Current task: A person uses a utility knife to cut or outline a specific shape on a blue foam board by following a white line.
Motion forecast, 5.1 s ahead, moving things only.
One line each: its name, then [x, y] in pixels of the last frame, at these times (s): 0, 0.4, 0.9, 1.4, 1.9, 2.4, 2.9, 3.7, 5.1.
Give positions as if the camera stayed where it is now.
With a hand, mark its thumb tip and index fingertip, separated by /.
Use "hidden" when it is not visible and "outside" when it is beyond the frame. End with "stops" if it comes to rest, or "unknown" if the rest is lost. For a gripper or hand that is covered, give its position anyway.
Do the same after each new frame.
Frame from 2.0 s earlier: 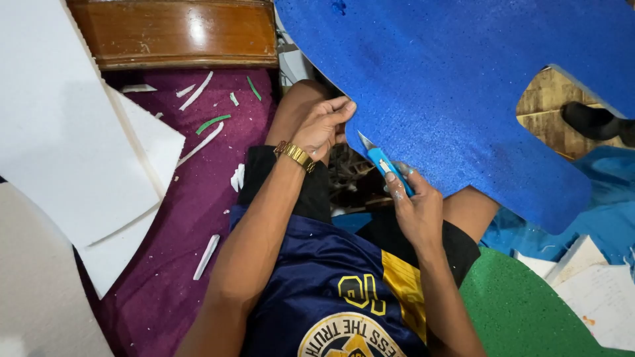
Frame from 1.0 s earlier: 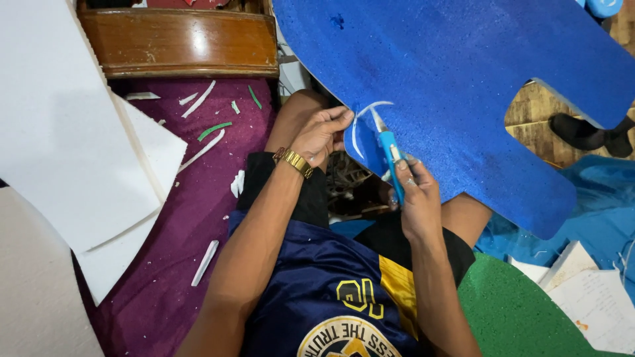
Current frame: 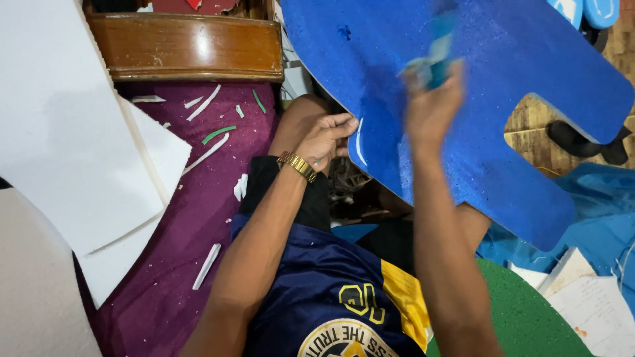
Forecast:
large blue foam board cutout: [458, 74] [467, 65] outside outside outside [455, 6] stops
light blue utility knife: [440, 48] [567, 52] [533, 150] [484, 142] [495, 130] [328, 57] [314, 59] [308, 60] [320, 65]
short curved foam strip: [413, 64] outside stops
left hand: [355, 124]/[364, 119] [347, 111]/[355, 112] outside outside [297, 20]/[314, 8] [307, 45]/[319, 38] [306, 40]/[317, 33] stops
right hand: [415, 61]/[426, 61] [522, 65]/[536, 67] [505, 179]/[508, 172] [451, 161]/[461, 178] [442, 142]/[457, 148] [328, 69]/[337, 65] [314, 71]/[326, 63] [311, 73]/[318, 50] [327, 80]/[328, 59]

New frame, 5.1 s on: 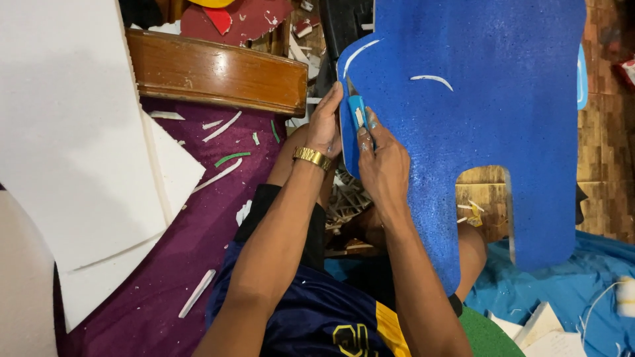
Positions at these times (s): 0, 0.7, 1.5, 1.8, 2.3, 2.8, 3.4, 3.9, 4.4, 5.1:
light blue utility knife: [359, 116] [357, 119] [358, 130] [359, 134] [362, 141] [361, 147] [362, 154] [363, 161] [367, 169] [372, 176]
right hand: [365, 131]/[366, 112] [364, 134]/[365, 116] [366, 144]/[365, 127] [368, 149]/[367, 131] [371, 161]/[370, 140] [371, 167]/[369, 143] [373, 174]/[370, 150] [373, 182]/[370, 157] [378, 189]/[372, 164] [387, 195]/[379, 173]

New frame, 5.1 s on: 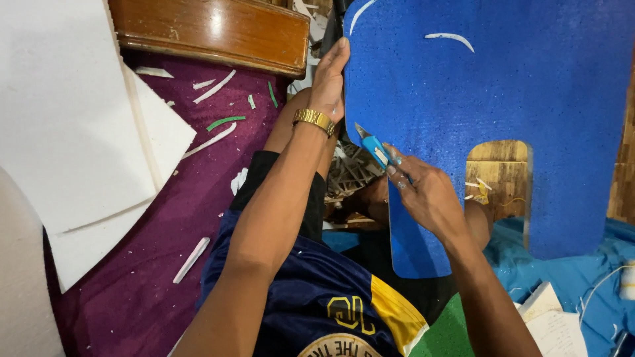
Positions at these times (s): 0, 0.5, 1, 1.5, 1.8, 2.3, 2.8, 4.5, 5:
large blue foam board cutout: [497, 52] [497, 51] [486, 53] [473, 60] [472, 61] [532, 2] [565, 18] outside outside
light blue utility knife: [377, 153] [382, 162] [405, 154] [355, 124] [531, 108] [578, 217] [574, 220] outside hidden
long thin foam strip: hidden hidden [310, 130] [320, 97] [379, 158] [452, 233] [452, 233] [452, 233] hidden
left hand: [344, 45]/[355, 38] [344, 45]/[349, 37] [346, 47]/[351, 37] [340, 51]/[349, 61] [345, 34]/[347, 33] outside outside [539, 74]/outside outside/[418, 13]
right hand: [392, 174]/[385, 150] [395, 181]/[388, 155] [410, 179]/[414, 152] [348, 137]/[358, 137] [492, 104]/[493, 111] [551, 213]/[555, 209] [548, 213]/[540, 207] [633, 231]/outside unknown

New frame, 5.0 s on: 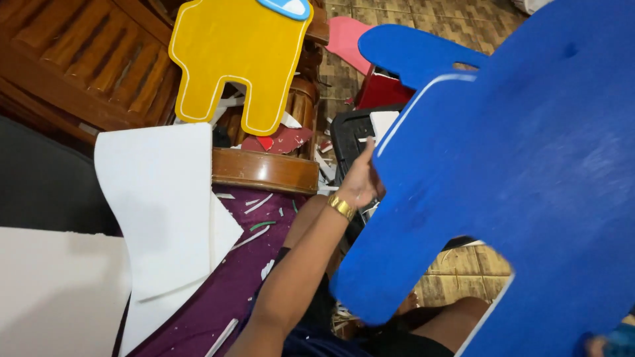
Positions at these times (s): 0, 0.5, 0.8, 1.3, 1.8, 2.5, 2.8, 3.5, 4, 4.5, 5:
large blue foam board cutout: [521, 164] [482, 199] [484, 211] [481, 207] [478, 200] [472, 198] [470, 196] [470, 197] [477, 199] stops
light blue utility knife: hidden hidden hidden [404, 210] [384, 206] [377, 206] [375, 206] [378, 207] [383, 206] [385, 208] [388, 212]
left hand: [367, 139]/[383, 158] [371, 177]/[387, 177] [371, 177]/[387, 176] [360, 172]/[383, 174] [357, 173]/[382, 176] [355, 172]/[380, 180] [354, 169]/[376, 183] [352, 168]/[375, 182] [357, 173]/[379, 176] stops

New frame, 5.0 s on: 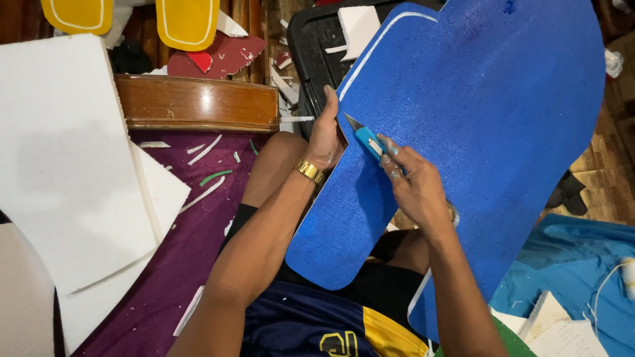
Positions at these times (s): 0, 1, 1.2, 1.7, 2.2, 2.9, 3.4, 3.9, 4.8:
large blue foam board cutout: [466, 119] [473, 124] [471, 125] [469, 127] [465, 123] [454, 99] [453, 98] [457, 95] [449, 85]
light blue utility knife: [372, 145] [381, 149] [381, 151] [383, 156] [381, 165] [378, 167] [380, 167] [381, 170] [380, 173]
left hand: [324, 96]/[350, 96] [326, 88]/[354, 107] [325, 87]/[355, 105] [325, 88]/[354, 106] [325, 86]/[346, 110] [324, 85]/[327, 84] [330, 84]/[328, 88] [330, 81]/[327, 87] [323, 83]/[317, 84]
right hand: [385, 159]/[379, 144] [396, 163]/[389, 144] [396, 165]/[389, 145] [395, 172]/[389, 154] [393, 181]/[388, 163] [387, 183]/[385, 167] [388, 183]/[386, 170] [389, 185]/[385, 169] [391, 189]/[389, 171]

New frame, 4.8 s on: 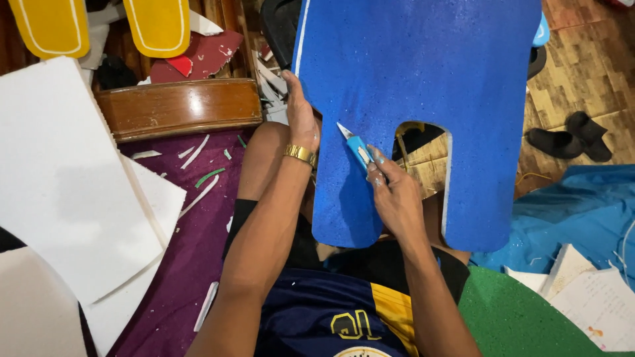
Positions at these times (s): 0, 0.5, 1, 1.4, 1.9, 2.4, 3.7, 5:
large blue foam board cutout: [422, 48] [418, 46] [416, 45] [414, 44] [411, 42] [407, 38] [397, 36] [399, 30]
light blue utility knife: [360, 153] [355, 153] [352, 156] [349, 159] [346, 160] [343, 166] [336, 188] [349, 155]
left hand: [287, 69]/[289, 72] [284, 69]/[288, 71] [283, 66]/[287, 69] [281, 63]/[287, 70] [279, 64]/[283, 69] [275, 63]/[280, 68] [265, 74]/[279, 65] [271, 68]/[268, 67]
right hand: [372, 167]/[369, 150] [367, 168]/[364, 149] [363, 170]/[357, 152] [358, 173]/[354, 156] [356, 174]/[353, 156] [351, 182]/[348, 163] [343, 206]/[343, 185] [358, 170]/[358, 151]

